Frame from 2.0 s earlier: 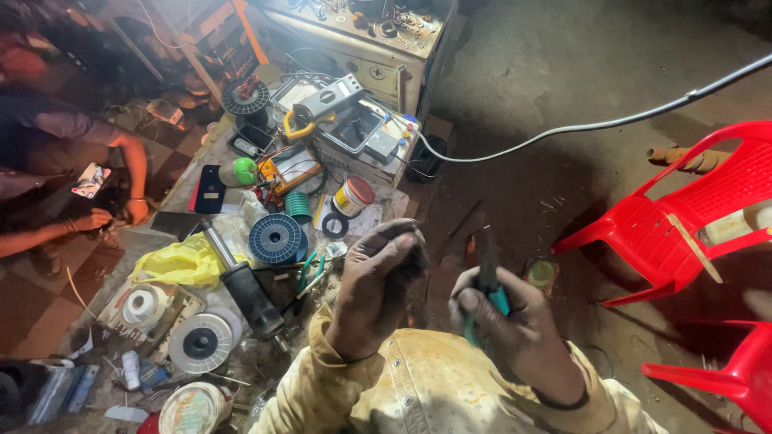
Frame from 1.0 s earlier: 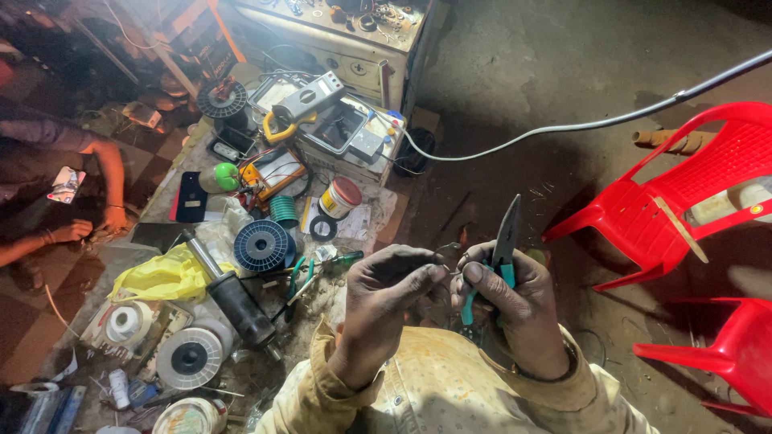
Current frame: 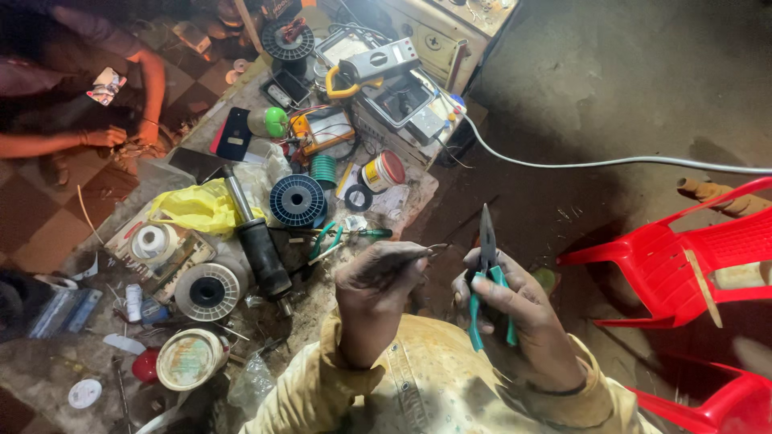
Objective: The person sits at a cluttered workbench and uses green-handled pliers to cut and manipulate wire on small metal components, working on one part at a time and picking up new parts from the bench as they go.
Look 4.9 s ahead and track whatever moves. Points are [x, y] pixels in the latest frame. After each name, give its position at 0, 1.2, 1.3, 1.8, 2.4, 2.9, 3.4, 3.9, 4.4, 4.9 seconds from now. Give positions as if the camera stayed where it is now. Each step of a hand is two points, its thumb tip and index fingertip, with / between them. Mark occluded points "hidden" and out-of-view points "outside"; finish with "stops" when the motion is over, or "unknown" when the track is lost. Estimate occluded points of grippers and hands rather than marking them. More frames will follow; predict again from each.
green-handled needle-nose pliers: [490, 268] [458, 319] [458, 316] [452, 306] [442, 313] [442, 324] [452, 324] [464, 323] [480, 324] [480, 342]
small metal wire ring: [437, 248] [444, 254] [444, 253] [439, 245] hidden hidden hidden [456, 250] [476, 250] hidden
left hand: [424, 267]/[423, 254] [430, 265]/[441, 249] [430, 262]/[440, 252] [425, 256]/[436, 242] [415, 212]/[431, 255] [415, 204]/[423, 257] [424, 210]/[435, 263] [446, 205]/[451, 262] [465, 203]/[475, 258] [496, 215]/[472, 265]
right hand: [485, 285]/[470, 263] [465, 334]/[430, 326] [464, 330]/[429, 323] [453, 321]/[429, 316] [447, 330]/[422, 330] [445, 346]/[410, 336] [452, 344]/[424, 343] [465, 344]/[438, 336] [483, 344]/[460, 346] [476, 358]/[463, 369]

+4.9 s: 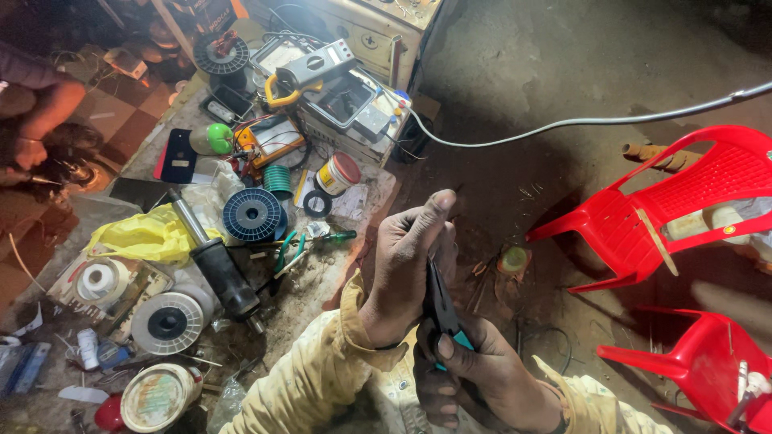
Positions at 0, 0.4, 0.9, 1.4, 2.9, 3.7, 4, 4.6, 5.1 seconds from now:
green-handled needle-nose pliers: [446, 323] [443, 325] [440, 324] [431, 306] [457, 279] [484, 284] [487, 282] [493, 260] [489, 260]
small metal wire ring: hidden hidden hidden [409, 231] hidden [438, 262] [440, 262] [445, 255] [443, 255]
left hand: [441, 196]/[426, 248] [457, 206]/[437, 254] [459, 208]/[433, 258] [398, 174]/[407, 231] [403, 197]/[430, 232] [432, 252]/[432, 243] [433, 256]/[438, 242] [425, 256]/[428, 246] [430, 263]/[429, 247]
right hand: [444, 339]/[434, 352] [441, 346]/[433, 352] [435, 343]/[430, 356] [436, 325]/[404, 325] [445, 284]/[447, 266] [444, 276]/[447, 269] [448, 276]/[448, 273] [468, 257]/[455, 257] [465, 258]/[453, 254]

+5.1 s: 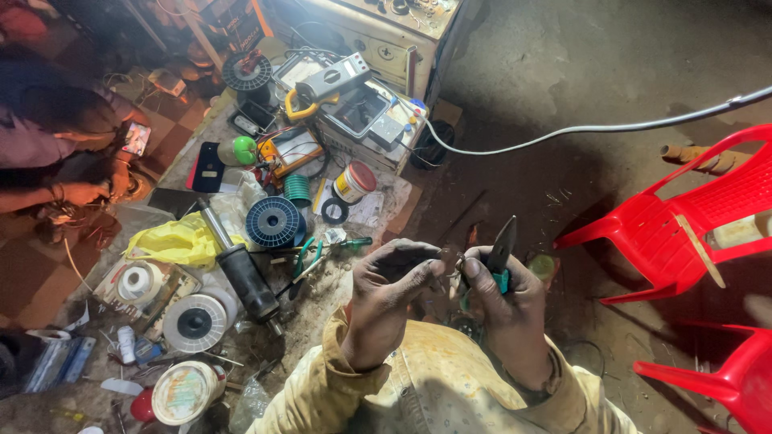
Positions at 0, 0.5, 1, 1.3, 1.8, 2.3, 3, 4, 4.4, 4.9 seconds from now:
green-handled needle-nose pliers: [497, 268] [442, 324] [440, 316] [441, 319] [446, 311] [455, 306] [461, 304] [479, 295] [484, 310] [498, 275]
small metal wire ring: [450, 262] [415, 250] [420, 255] [422, 256] [429, 245] hidden hidden [464, 236] [437, 225] [432, 235]
left hand: [436, 269]/[436, 254] [403, 246]/[408, 238] [411, 255]/[411, 245] [383, 239]/[410, 248] [394, 189]/[420, 235] [419, 172]/[432, 231] [426, 178]/[439, 238] [434, 201]/[460, 226] [423, 226]/[425, 228] [419, 234]/[419, 232]
right hand: [472, 265]/[461, 261] [443, 343]/[417, 340] [441, 332]/[417, 338] [446, 334]/[432, 349] [463, 310]/[441, 344] [455, 326]/[432, 329] [466, 318]/[448, 336] [489, 302]/[473, 325] [493, 319]/[445, 319] [485, 291]/[470, 275]

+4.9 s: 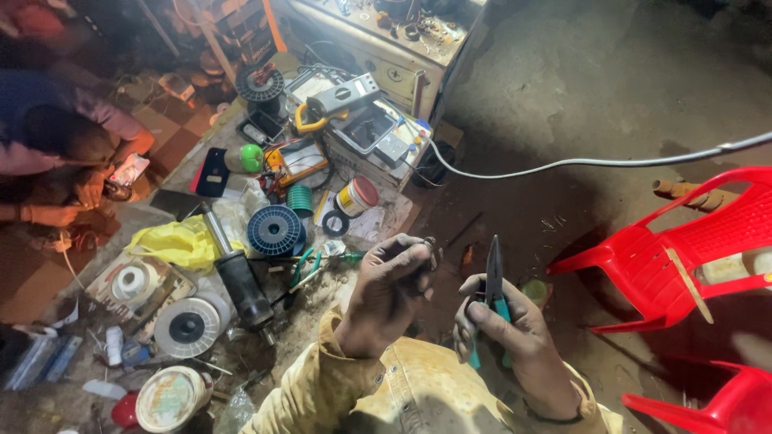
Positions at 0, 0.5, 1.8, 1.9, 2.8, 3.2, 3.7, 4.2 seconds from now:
green-handled needle-nose pliers: [495, 295] [473, 274] [325, 360] [322, 365] [323, 365] [355, 353] [351, 346] [350, 343]
small metal wire ring: [432, 252] [432, 291] [194, 398] [194, 395] hidden hidden hidden hidden
white ribbed spool with grey hub: [186, 328] [186, 328] [186, 328] [186, 328] [186, 328] [210, 317] [212, 320] [220, 335]
left hand: [420, 251]/[420, 249] [416, 303]/[416, 296] [193, 399]/[191, 404] [192, 395]/[187, 402] [207, 348]/[196, 354] [207, 310]/[199, 315] [208, 321]/[203, 324] [214, 340]/[209, 340]
right hand: [481, 310]/[467, 294] [453, 290]/[449, 284] [335, 362]/[330, 364] [332, 367]/[326, 370] [327, 380]/[332, 381] [361, 365]/[360, 363] [356, 358]/[355, 360] [354, 356]/[356, 358]

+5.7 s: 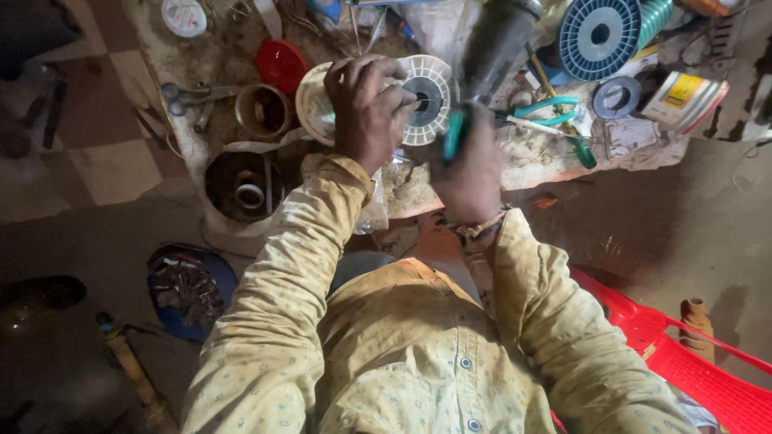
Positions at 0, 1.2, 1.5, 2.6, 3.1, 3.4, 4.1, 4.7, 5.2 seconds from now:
green-handled needle-nose pliers: [461, 108] [484, 117] [486, 117] [485, 100] [522, 95] [565, 93] [591, 122] [478, 121] [444, 107]
small metal wire ring: [419, 101] [426, 91] [428, 89] [432, 88] [445, 93] [473, 131] [505, 164] [432, 75] hidden
left hand: [417, 103]/[409, 103] [421, 90]/[408, 86] [431, 86]/[418, 83] [432, 83]/[421, 79] [436, 97]/[433, 100] [458, 131]/[452, 133] [479, 200]/[508, 173] [427, 72]/[424, 67] [419, 90]/[414, 88]
right hand: [421, 140]/[460, 98] [459, 140]/[483, 109] [463, 149]/[485, 122] [451, 126]/[478, 94] [476, 127]/[494, 106] [497, 136]/[515, 116] [525, 165]/[540, 148] [450, 153]/[477, 131] [432, 142]/[460, 116]

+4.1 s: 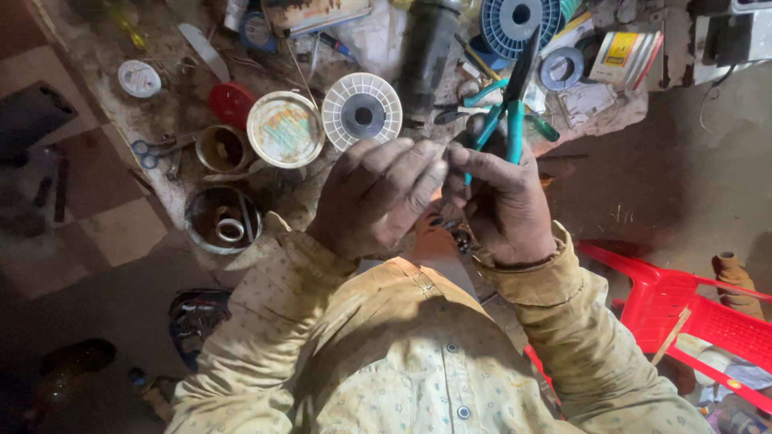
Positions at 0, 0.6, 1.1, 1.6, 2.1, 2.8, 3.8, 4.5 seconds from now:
green-handled needle-nose pliers: [513, 96] [426, 118] [393, 111] [389, 108] [396, 101] [492, 144] [674, 321] [690, 350]
small metal wire ring: [443, 152] [376, 84] hidden hidden hidden [418, 115] [711, 219] [767, 275]
left hand: [427, 191]/[442, 159] [371, 82]/[367, 78] [368, 100]/[363, 100] [372, 93]/[362, 92] [370, 97]/[364, 94] [406, 113]/[403, 115] [686, 224]/[698, 203] outside/[768, 277]
right hand: [462, 149]/[475, 130] [406, 152]/[428, 127] [389, 146]/[411, 116] [393, 142]/[410, 110] [390, 138]/[408, 101] [481, 174]/[472, 155] [685, 364]/[619, 323] [707, 391]/[634, 362]

